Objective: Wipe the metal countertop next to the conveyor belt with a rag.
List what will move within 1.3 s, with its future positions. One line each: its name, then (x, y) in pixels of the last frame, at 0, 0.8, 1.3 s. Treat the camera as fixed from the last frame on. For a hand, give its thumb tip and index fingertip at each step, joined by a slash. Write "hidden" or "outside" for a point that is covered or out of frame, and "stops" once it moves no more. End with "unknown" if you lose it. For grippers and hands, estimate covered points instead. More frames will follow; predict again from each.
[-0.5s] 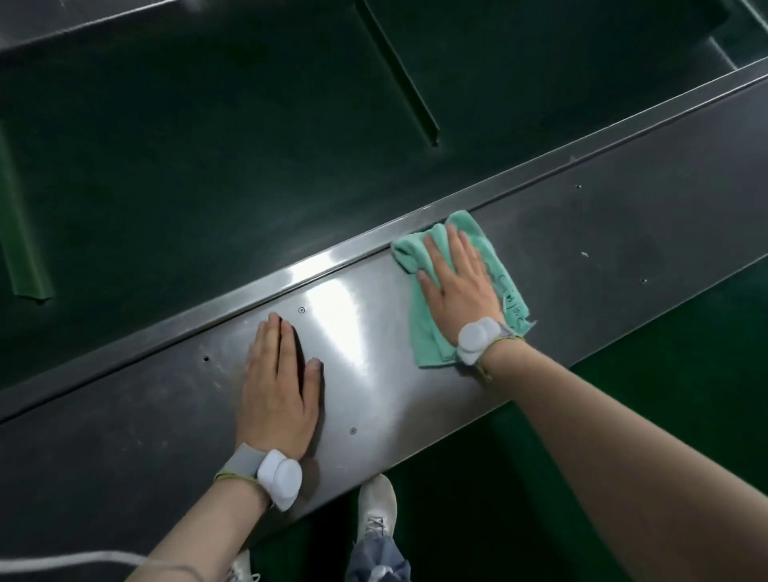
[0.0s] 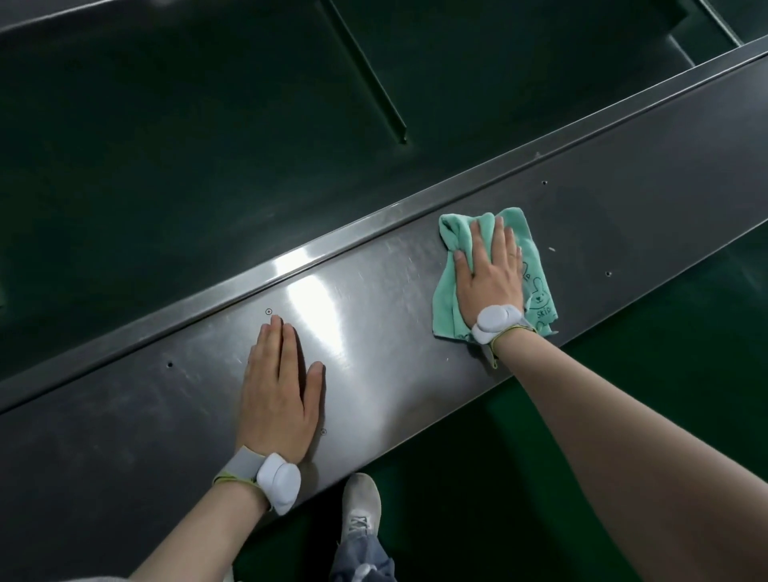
mint green rag: (493, 276) (452, 331) (521, 281)
left hand: (314, 365)/(283, 327) (315, 383)/(286, 341) (284, 364)/(252, 325)
right hand: (460, 251)/(478, 222) (413, 328)/(419, 284) (487, 272)/(495, 227)

